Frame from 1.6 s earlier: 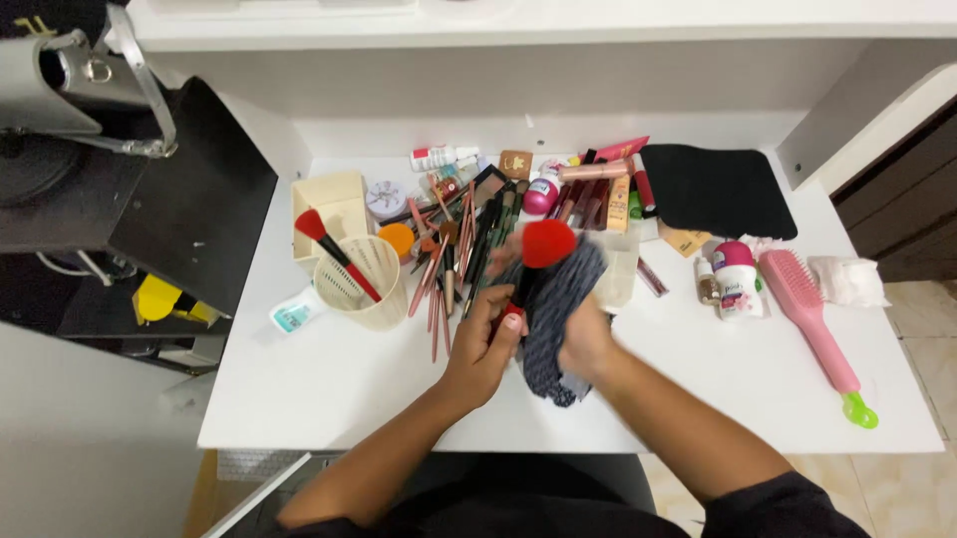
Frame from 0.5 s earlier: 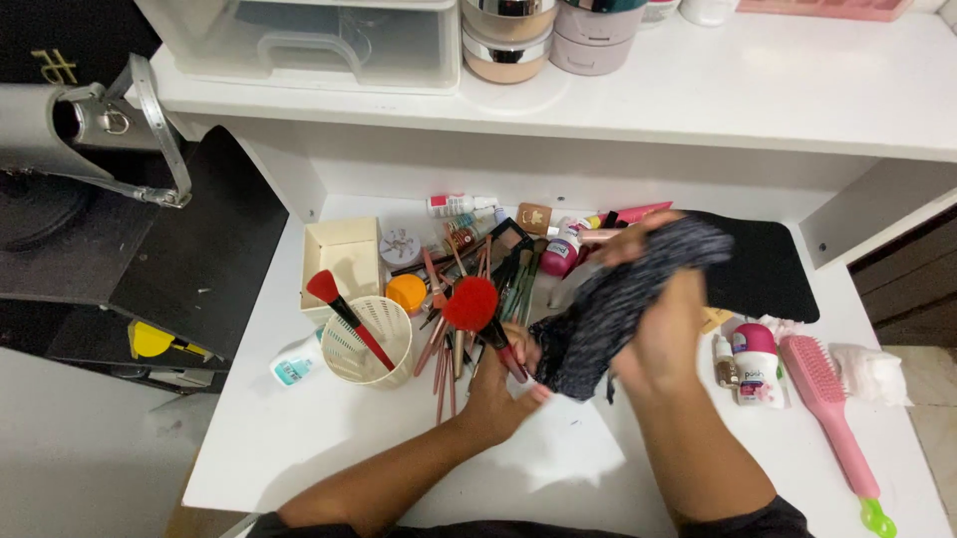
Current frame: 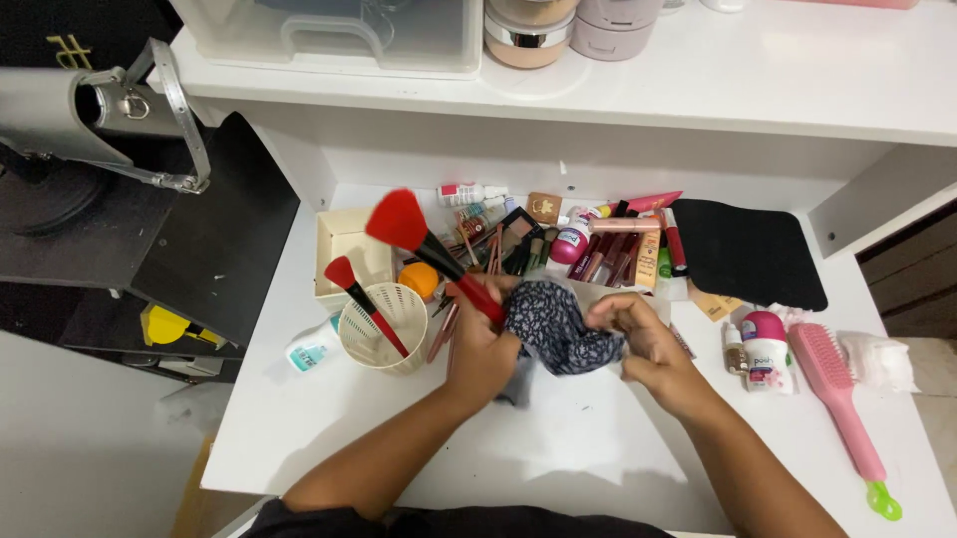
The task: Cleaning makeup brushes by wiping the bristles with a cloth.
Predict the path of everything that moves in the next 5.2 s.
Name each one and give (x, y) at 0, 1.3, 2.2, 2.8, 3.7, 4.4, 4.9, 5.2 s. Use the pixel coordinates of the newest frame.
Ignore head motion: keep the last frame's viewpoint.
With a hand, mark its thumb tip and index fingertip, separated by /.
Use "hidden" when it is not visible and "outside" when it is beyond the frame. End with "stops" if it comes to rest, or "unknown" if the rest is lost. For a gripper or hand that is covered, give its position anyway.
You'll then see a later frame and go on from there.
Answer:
large red makeup brush: (444, 263) (529, 314) (541, 340) (488, 307) (526, 301) (505, 296) (495, 299) (547, 340)
gray and navy patterned cloth: (553, 332) (550, 273) (667, 240) (538, 310) (523, 358) (542, 447) (628, 358) (640, 320)
left hand: (516, 328)/(501, 291) (502, 348)/(515, 383) (517, 366)/(536, 391) (476, 344)/(491, 343) (486, 341)/(488, 298) (476, 286)/(519, 292) (473, 283)/(512, 277) (540, 356)/(559, 326)
right hand: (634, 375)/(598, 310) (572, 305)/(561, 256) (685, 250)/(645, 235) (579, 352)/(570, 263) (525, 321)/(521, 314) (555, 370)/(523, 403) (674, 326)/(641, 310) (640, 344)/(665, 292)

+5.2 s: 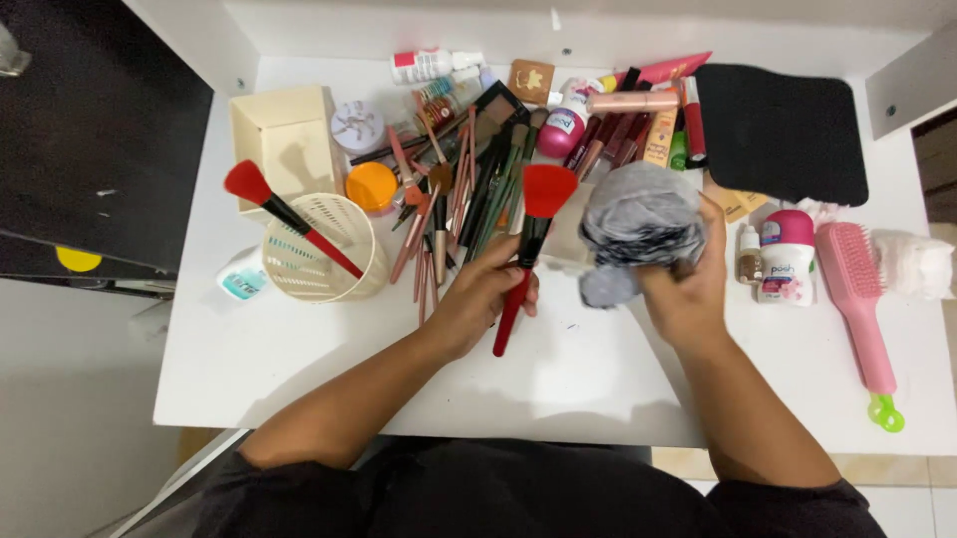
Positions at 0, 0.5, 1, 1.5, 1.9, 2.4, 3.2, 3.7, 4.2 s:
large red makeup brush: (528, 254) (549, 226) (568, 245) (554, 250) (543, 275) (540, 230) (574, 226) (568, 231) (558, 247)
gray and navy patterned cloth: (640, 229) (537, 272) (553, 278) (528, 295) (600, 232) (585, 264) (549, 277) (535, 278) (615, 229)
left hand: (518, 274)/(543, 237) (482, 267)/(520, 256) (455, 248)/(528, 261) (445, 244)/(533, 260) (464, 248)/(540, 266) (514, 284)/(526, 235) (526, 309)/(537, 245) (491, 259)/(533, 251) (501, 271)/(539, 253)
right hand: (637, 257)/(674, 194) (553, 313)/(521, 292) (552, 311)/(538, 308) (536, 333)/(510, 324) (579, 264)/(586, 254) (612, 287)/(617, 237) (578, 298)/(540, 279) (563, 296)/(536, 277) (628, 254)/(617, 215)

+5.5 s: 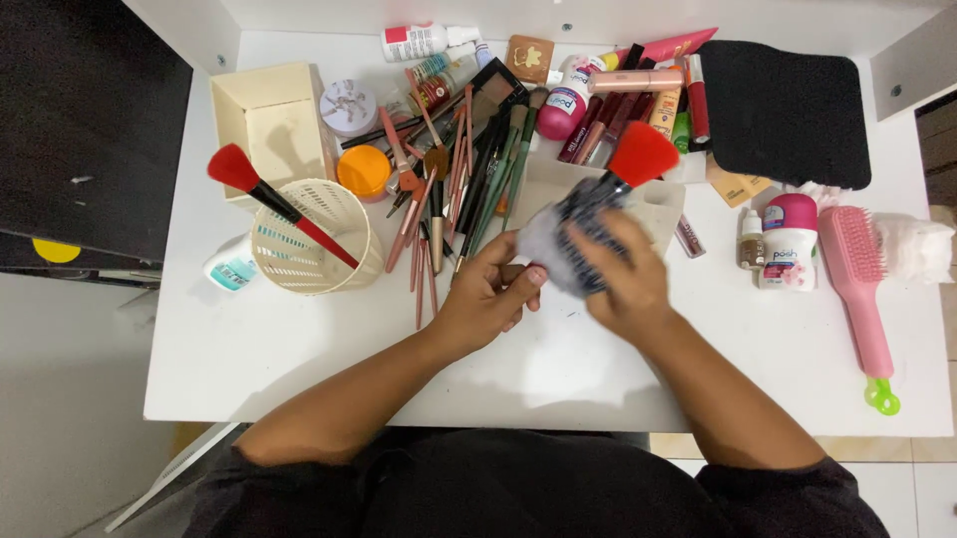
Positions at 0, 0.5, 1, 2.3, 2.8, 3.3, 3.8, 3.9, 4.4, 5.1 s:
large red makeup brush: (595, 199) (580, 197) (568, 231) (572, 242) (542, 195) (562, 198) (577, 206) (589, 208) (614, 231) (523, 252)
gray and navy patterned cloth: (573, 239) (541, 249) (617, 201) (624, 201) (517, 261) (613, 225) (584, 243) (576, 239) (587, 272) (552, 306)
left hand: (542, 273)/(547, 242) (512, 259)/(532, 239) (537, 269)/(544, 261) (536, 270)/(550, 250) (476, 246)/(510, 242) (522, 254)/(533, 245) (535, 265)/(542, 241) (536, 268)/(536, 240) (555, 308)/(552, 276) (506, 248)/(532, 230)
right hand: (585, 269)/(562, 239) (572, 284)/(539, 246) (624, 230)/(631, 188) (596, 238)/(618, 194) (537, 288)/(524, 280) (619, 225)/(631, 180) (618, 285)/(579, 209) (604, 283)/(577, 217) (625, 245)/(593, 226) (563, 269)/(539, 280)

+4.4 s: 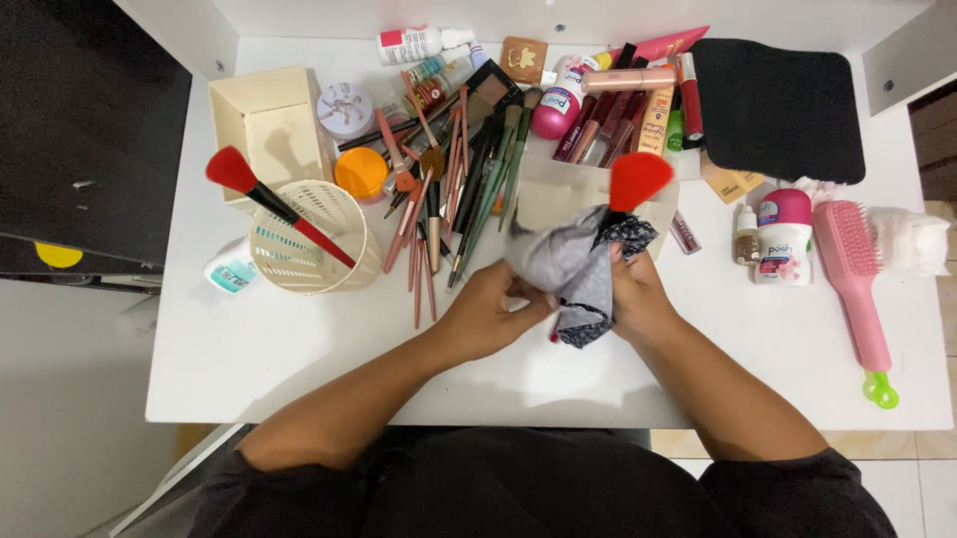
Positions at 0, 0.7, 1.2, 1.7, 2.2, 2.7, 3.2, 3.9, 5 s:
large red makeup brush: (606, 232) (516, 254) (448, 233) (473, 210) (469, 209) (475, 226) (552, 265) (536, 254) (555, 285)
gray and navy patterned cloth: (580, 272) (546, 306) (534, 316) (535, 291) (546, 316) (567, 264) (593, 255) (604, 259) (623, 255)
left hand: (549, 308)/(545, 277) (498, 248)/(523, 230) (434, 229)/(434, 207) (488, 230)/(503, 216) (472, 233)/(506, 207) (476, 242)/(509, 222) (538, 282)/(555, 289) (523, 269)/(548, 278) (560, 297)/(559, 292)
right hand: (616, 245)/(585, 227) (557, 270)/(534, 281) (528, 290)/(511, 307) (540, 290)/(536, 279) (555, 272)/(529, 271) (569, 260)/(566, 241) (577, 279)/(570, 246) (621, 270)/(581, 231) (642, 233)/(636, 207)

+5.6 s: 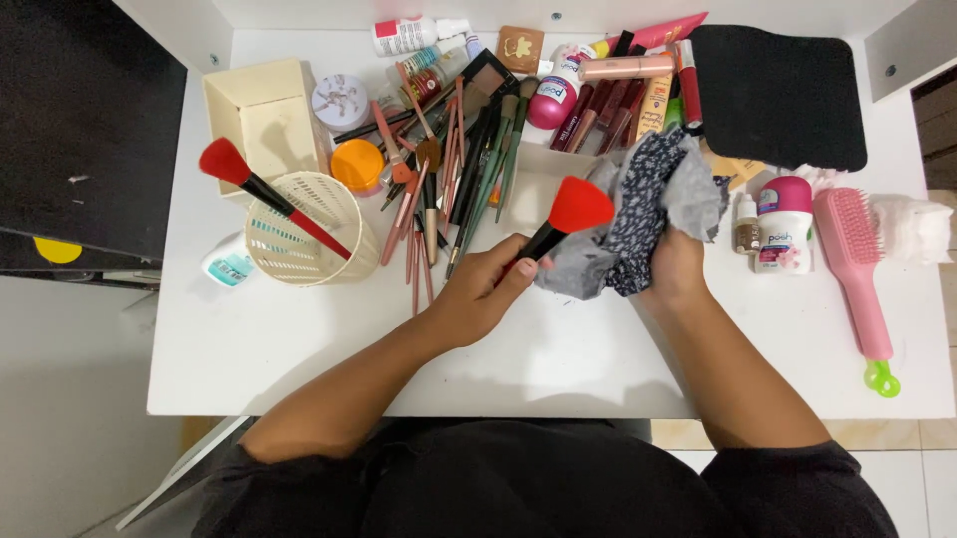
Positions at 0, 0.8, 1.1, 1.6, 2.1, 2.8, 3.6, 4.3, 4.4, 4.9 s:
large red makeup brush: (540, 245) (556, 264) (548, 243) (533, 223) (543, 264) (564, 266) (485, 295) (261, 195) (288, 186) (324, 200)
gray and navy patterned cloth: (640, 214) (615, 240) (662, 202) (615, 194) (590, 232) (626, 225) (514, 326) (331, 249) (356, 239) (412, 237)
left hand: (533, 266)/(545, 265) (550, 279)/(543, 279) (540, 263)/(549, 260) (526, 242)/(539, 244) (546, 278)/(542, 274) (553, 287)/(545, 273) (456, 341)/(451, 305) (253, 245)/(218, 213) (279, 237)/(257, 211) (325, 228)/(293, 200)
right hand: (675, 187)/(642, 171) (578, 259)/(591, 205) (591, 246)/(604, 182) (682, 223)/(608, 157) (578, 244)/(579, 218) (600, 210)/(642, 237) (492, 337)/(482, 288) (287, 255)/(273, 200) (327, 250)/(322, 206) (396, 248)/(371, 179)

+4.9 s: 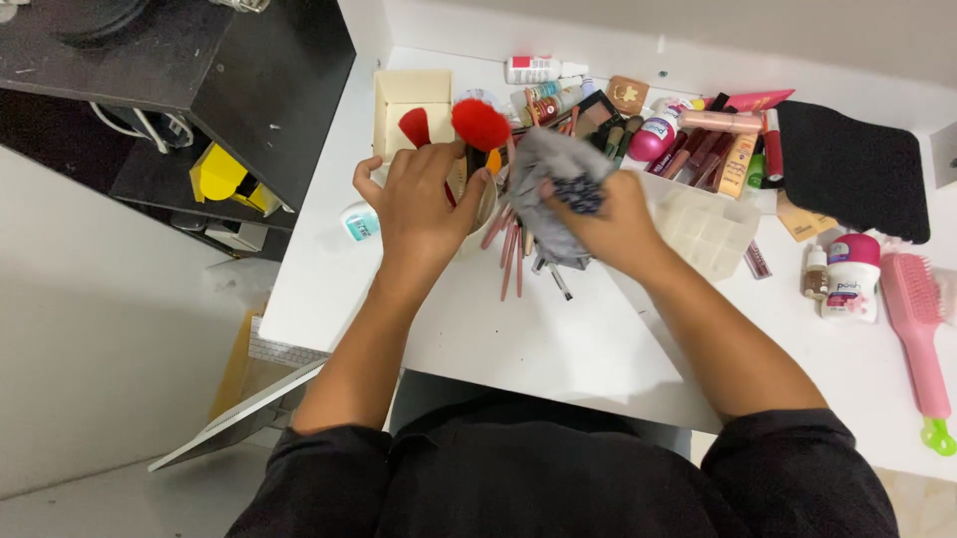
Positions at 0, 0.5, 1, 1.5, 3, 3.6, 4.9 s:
gray and navy patterned cloth: (556, 191) (679, 233) (667, 248) (667, 248) (696, 256) (697, 234) (719, 237)
green-handled makeup brush: hidden hidden hidden hidden (659, 263) (643, 236) (650, 240)
left hand: (483, 177)/(464, 151) (619, 217)/(632, 201) (586, 128)/(591, 104) (589, 141)/(586, 125) (659, 270)/(654, 258) (636, 243)/(633, 235) (641, 255)/(635, 243)
right hand: (540, 199)/(537, 140) (664, 223)/(679, 183) (643, 263)/(653, 218) (646, 267)/(647, 222) (696, 257)/(686, 233) (713, 279)/(692, 214) (741, 233)/(739, 202)

